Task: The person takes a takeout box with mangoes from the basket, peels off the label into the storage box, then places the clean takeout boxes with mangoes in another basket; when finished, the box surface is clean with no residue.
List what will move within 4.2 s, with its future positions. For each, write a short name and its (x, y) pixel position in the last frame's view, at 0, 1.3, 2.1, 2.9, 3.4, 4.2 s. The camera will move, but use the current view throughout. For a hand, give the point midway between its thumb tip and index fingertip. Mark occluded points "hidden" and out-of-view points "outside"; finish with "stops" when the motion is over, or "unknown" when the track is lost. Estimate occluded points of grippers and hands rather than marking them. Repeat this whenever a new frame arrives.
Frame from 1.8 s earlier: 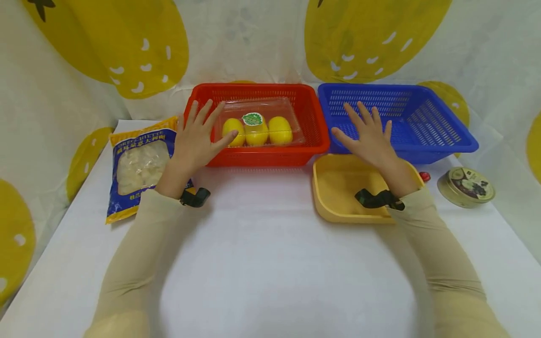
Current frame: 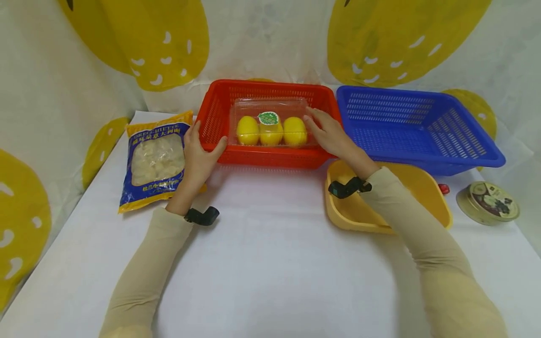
right hand: (310, 112) (301, 124) (301, 121) (307, 109) (310, 111) (311, 111)

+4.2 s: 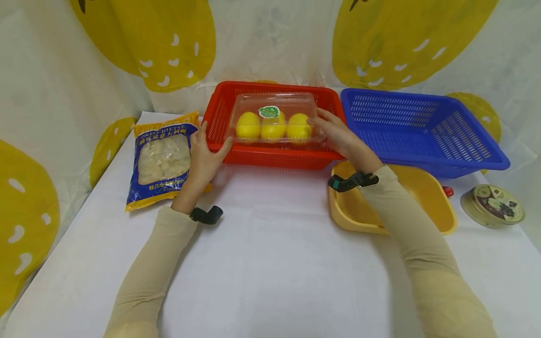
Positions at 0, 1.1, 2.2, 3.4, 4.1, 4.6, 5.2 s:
clear plastic takeout box of mangoes: (274, 120) (283, 107) (287, 121) (296, 152) (282, 188) (278, 200) (273, 211)
green and white sticker label: (269, 112) (280, 95) (284, 109) (293, 145) (280, 178) (273, 192) (269, 204)
right hand: (316, 112) (333, 102) (345, 114) (360, 152) (349, 179) (338, 197) (332, 213)

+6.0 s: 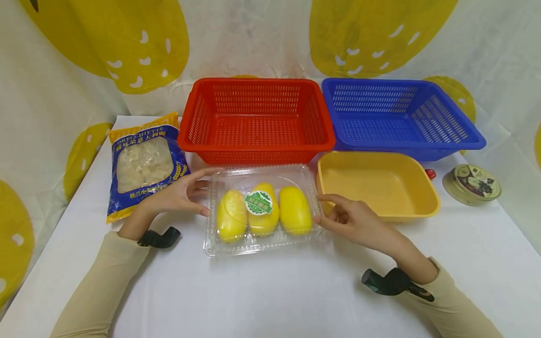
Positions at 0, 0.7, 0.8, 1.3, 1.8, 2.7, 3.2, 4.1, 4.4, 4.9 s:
green and white sticker label: (258, 203) (258, 203) (258, 203) (258, 203) (258, 203) (257, 204) (257, 204) (266, 191) (276, 190) (307, 183)
left hand: (222, 191) (229, 181) (231, 182) stops
right hand: (323, 211) (306, 201) (302, 203) (281, 204) (273, 201) (270, 199) (271, 200) (283, 182) (293, 181) (324, 176)

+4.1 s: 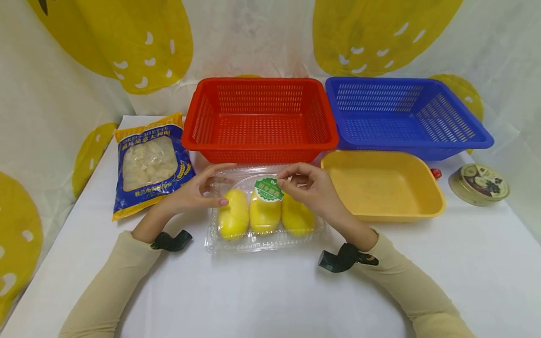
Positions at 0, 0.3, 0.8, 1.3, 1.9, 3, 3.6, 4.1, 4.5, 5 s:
green and white sticker label: (269, 190) (279, 189) (310, 182) (343, 182) (365, 186) stops
right hand: (286, 182) (296, 180) (327, 176) (361, 178) (383, 184) (385, 189) (383, 187) (384, 185) (390, 177) (410, 169)

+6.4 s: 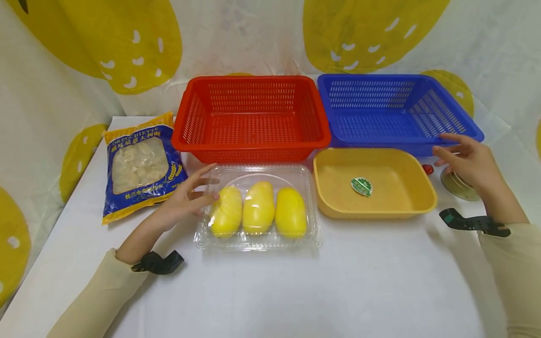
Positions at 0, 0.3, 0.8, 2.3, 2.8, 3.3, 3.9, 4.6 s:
clear plastic takeout box of mangoes: (258, 207) (257, 208) (259, 208) (277, 185) (298, 172) (311, 148) (332, 128) (355, 104)
left hand: (221, 180) (220, 181) (219, 182) (225, 150) (242, 135) (255, 119) (273, 104) (296, 83)

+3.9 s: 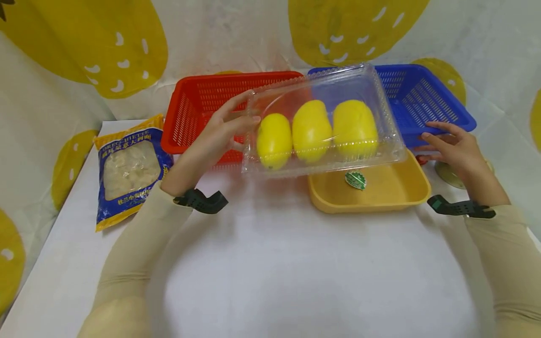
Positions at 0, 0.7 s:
clear plastic takeout box of mangoes: (320, 124) (342, 99)
left hand: (260, 103) (283, 80)

